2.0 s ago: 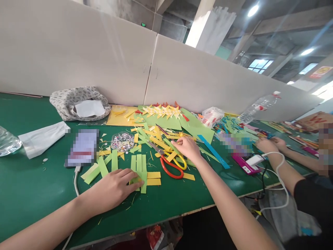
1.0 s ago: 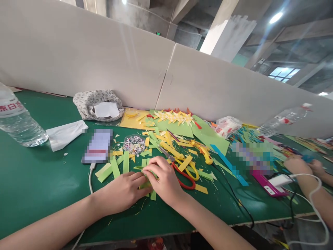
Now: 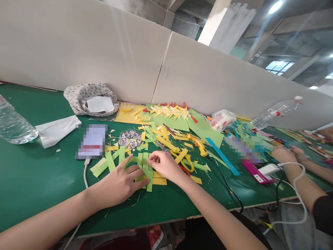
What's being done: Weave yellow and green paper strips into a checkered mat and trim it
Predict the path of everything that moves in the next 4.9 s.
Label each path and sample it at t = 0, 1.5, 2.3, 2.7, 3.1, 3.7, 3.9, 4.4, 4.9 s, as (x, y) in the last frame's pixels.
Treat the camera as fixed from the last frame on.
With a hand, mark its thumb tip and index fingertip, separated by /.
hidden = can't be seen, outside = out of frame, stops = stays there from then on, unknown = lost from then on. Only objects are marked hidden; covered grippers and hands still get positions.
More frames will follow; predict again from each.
yellow paper strip: hidden hidden hidden hidden (176, 140) (171, 130) (147, 146) (141, 153) (140, 152)
left hand: (139, 184)/(149, 181) (136, 171)/(140, 168) (140, 177)/(144, 165) (140, 176)/(145, 154) (139, 177)/(144, 154) (139, 176)/(143, 155) (137, 172)/(143, 151) (130, 156)/(129, 157) (125, 153)/(128, 151)
right hand: (148, 161)/(149, 164) (149, 154)/(149, 164) (155, 166)/(159, 165) (155, 163)/(159, 164) (175, 138)/(177, 139) (173, 136)/(174, 137) (157, 146)/(153, 146) (154, 148)/(151, 147) (155, 151)/(153, 151)

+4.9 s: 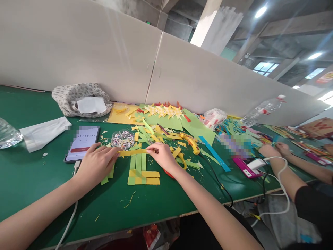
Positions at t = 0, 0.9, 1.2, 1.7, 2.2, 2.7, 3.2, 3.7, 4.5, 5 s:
woven yellow and green paper mat: (140, 172) (140, 172) (140, 178) (141, 177) (140, 176) (141, 177) (141, 176) (140, 177) (136, 167) (137, 162)
yellow paper strip: (133, 152) (136, 154) (138, 155) (139, 161) (140, 169) (141, 171) (141, 171) (134, 170) hidden hidden
left hand: (117, 154)/(121, 151) (125, 166)/(130, 152) (131, 185)/(137, 158) (131, 186)/(136, 157) (130, 183)/(136, 166) (131, 183)/(134, 172) (130, 180)/(133, 174) (130, 178)/(131, 170) (124, 166)/(129, 162) (121, 166)/(130, 159)
right hand: (148, 150)/(146, 150) (147, 154)/(148, 154) (147, 155)/(148, 155) (146, 160)/(147, 160) (150, 169)/(151, 170) (152, 169)/(151, 169) (150, 174)/(152, 168) (139, 174)/(133, 168) (142, 179)/(137, 174) (143, 164)/(139, 165)

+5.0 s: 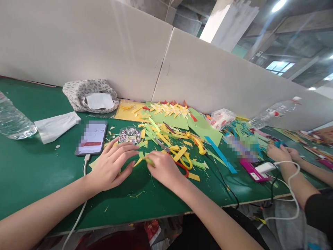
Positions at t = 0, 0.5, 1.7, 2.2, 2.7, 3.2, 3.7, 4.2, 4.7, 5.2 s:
woven yellow and green paper mat: (145, 159) (149, 165) (143, 173) stops
left hand: (130, 162)/(138, 156) (133, 164)/(141, 162) (136, 166)/(139, 163) (131, 166)/(143, 155) (131, 168)/(139, 159) (131, 165)/(136, 161) (130, 169)/(138, 172) (130, 170)/(142, 173) (130, 165)/(136, 163) (130, 166)/(137, 168)
right hand: (151, 161)/(146, 162) (148, 158)/(149, 154) (147, 166)/(146, 167) (139, 167)/(140, 164) (140, 163)/(143, 164) (144, 162)/(145, 164) (141, 168)/(144, 162) (147, 166)/(147, 163) (149, 164)/(142, 165) (149, 154)/(148, 157)

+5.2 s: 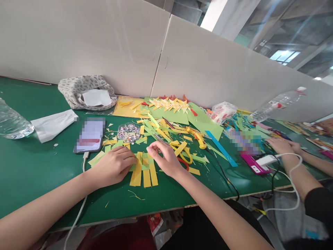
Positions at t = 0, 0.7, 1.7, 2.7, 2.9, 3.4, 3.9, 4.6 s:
woven yellow and green paper mat: (143, 168) (141, 167) (139, 146) (137, 164) (138, 165) (136, 159) (143, 155) (137, 164)
left hand: (129, 162)/(136, 164) (132, 162)/(133, 156) (131, 147)/(131, 142) (135, 155)/(130, 158) (135, 154)/(129, 157) (135, 157)/(131, 156) (129, 163)/(140, 160) (135, 151)/(135, 149)
right hand: (148, 150)/(147, 153) (138, 160)/(143, 155) (149, 144)/(150, 139) (145, 150)/(150, 143) (146, 149)/(152, 142) (153, 142)/(157, 137) (149, 145)/(144, 148) (147, 160)/(141, 151)

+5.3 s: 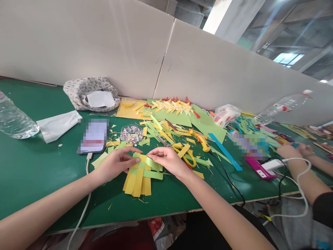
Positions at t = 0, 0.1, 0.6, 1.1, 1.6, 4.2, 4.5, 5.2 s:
woven yellow and green paper mat: (141, 172) (142, 172) (144, 171) (145, 175) (145, 153) (137, 165) (143, 156) (145, 163)
left hand: (142, 160)/(141, 154) (141, 159)/(141, 154) (140, 155)/(142, 155) (143, 164)/(141, 163) (136, 151)/(133, 151) (140, 158)/(135, 163) (140, 156)/(137, 152) (142, 168)/(141, 161)
right hand: (149, 155)/(147, 156) (149, 154)/(147, 156) (147, 157)/(147, 157) (146, 158)/(146, 159) (158, 142)/(158, 136) (145, 163)/(144, 159) (148, 155)/(150, 151) (147, 158)/(149, 157)

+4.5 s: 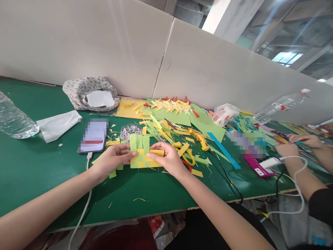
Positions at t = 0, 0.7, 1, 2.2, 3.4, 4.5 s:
woven yellow and green paper mat: (143, 155) (145, 162) (143, 163) (138, 158) (139, 156) (139, 164)
left hand: (139, 155)/(137, 151) (142, 167)/(141, 160) (142, 168)/(140, 164) (139, 153)/(135, 150) (139, 153)/(136, 151) (142, 162)/(143, 157)
right hand: (148, 154)/(150, 150) (147, 156)/(149, 156) (145, 156)/(150, 154) (148, 152)/(153, 139) (149, 152)/(155, 138) (148, 163)/(149, 141)

